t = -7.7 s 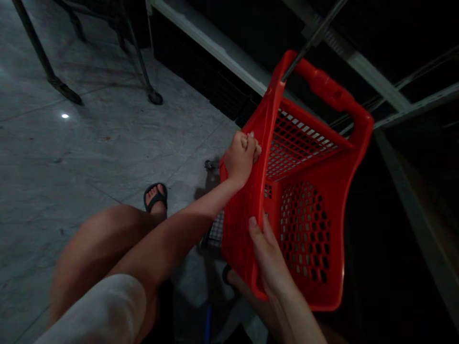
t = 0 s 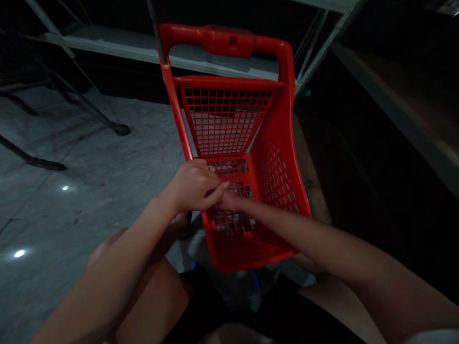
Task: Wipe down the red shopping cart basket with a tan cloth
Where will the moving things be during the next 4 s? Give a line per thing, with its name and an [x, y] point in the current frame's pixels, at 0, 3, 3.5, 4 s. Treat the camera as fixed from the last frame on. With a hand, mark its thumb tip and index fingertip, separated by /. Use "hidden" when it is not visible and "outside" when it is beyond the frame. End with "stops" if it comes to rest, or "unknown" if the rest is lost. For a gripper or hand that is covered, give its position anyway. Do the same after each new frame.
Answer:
red shopping cart: [237, 158] [234, 167] [233, 172] [240, 170]
left hand: [228, 186]/[211, 197] [234, 202]/[214, 207] [233, 208]/[211, 215] [238, 211]/[232, 196]
right hand: [211, 207]/[207, 208] [241, 224]/[239, 222] unknown

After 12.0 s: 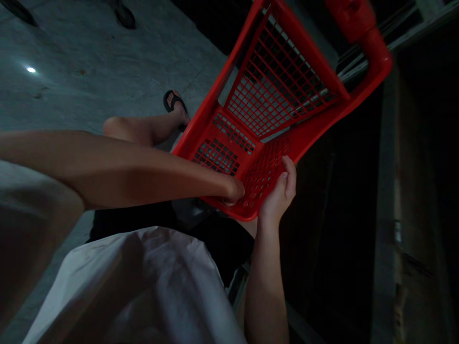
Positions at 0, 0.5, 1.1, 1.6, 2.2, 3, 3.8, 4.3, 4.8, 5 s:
red shopping cart: [262, 124] [262, 128] [256, 129] [267, 133] [272, 131] [288, 130] [292, 137] [283, 142] [283, 119] [285, 115]
tan cloth: hidden hidden [248, 206] [207, 193] [232, 201] [262, 183] [257, 190] [254, 193] [287, 150] [269, 155]
right hand: [286, 173]/[282, 157] [291, 175]/[284, 156] [281, 172]/[279, 153] [263, 169]/[257, 158] [273, 171]/[263, 164] [255, 187]/[255, 175] unknown

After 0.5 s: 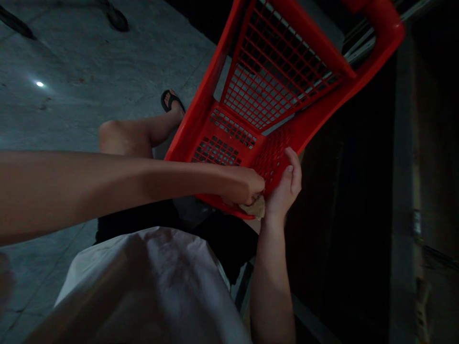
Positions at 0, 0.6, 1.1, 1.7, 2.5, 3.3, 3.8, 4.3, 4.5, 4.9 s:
red shopping cart: [258, 119] [253, 120] [263, 124] [269, 121] [285, 118] [290, 126] [281, 131] [281, 108] [282, 102] [282, 114]
tan cloth: hidden [248, 203] [205, 192] [231, 199] [261, 178] [257, 185] [254, 189] [288, 141] [268, 148] [264, 164]
right hand: [292, 167]/[284, 147] [282, 165]/[278, 145] [263, 163]/[256, 152] [273, 164]/[263, 158] [254, 183]/[254, 169] unknown

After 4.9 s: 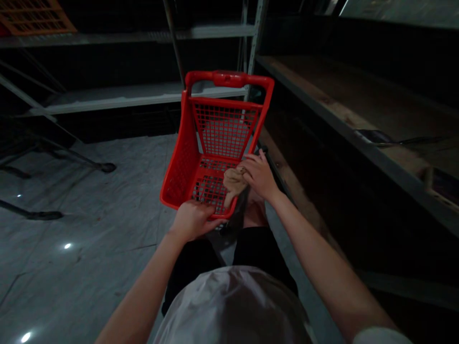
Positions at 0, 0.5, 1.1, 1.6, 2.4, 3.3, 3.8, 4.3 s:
red shopping cart: [214, 153] [215, 146] [213, 148] [208, 146] [191, 144] [185, 143] stops
tan cloth: [234, 183] [225, 165] [238, 158] [251, 126] [226, 144] [202, 174] [195, 174] [238, 151]
left hand: [224, 220]/[208, 217] [200, 182]/[194, 189] [233, 201]/[221, 199] [194, 187]/[187, 190] [168, 175]/[167, 176] [156, 170]/[155, 167] [159, 171]/[157, 168] [178, 169]/[179, 160]
right hand: [242, 172]/[234, 171] [228, 159]/[223, 162] [240, 147]/[237, 148] [257, 116]/[250, 116] [226, 143]/[219, 141] [193, 183]/[191, 184] [189, 180]/[185, 181] [238, 156]/[243, 146]

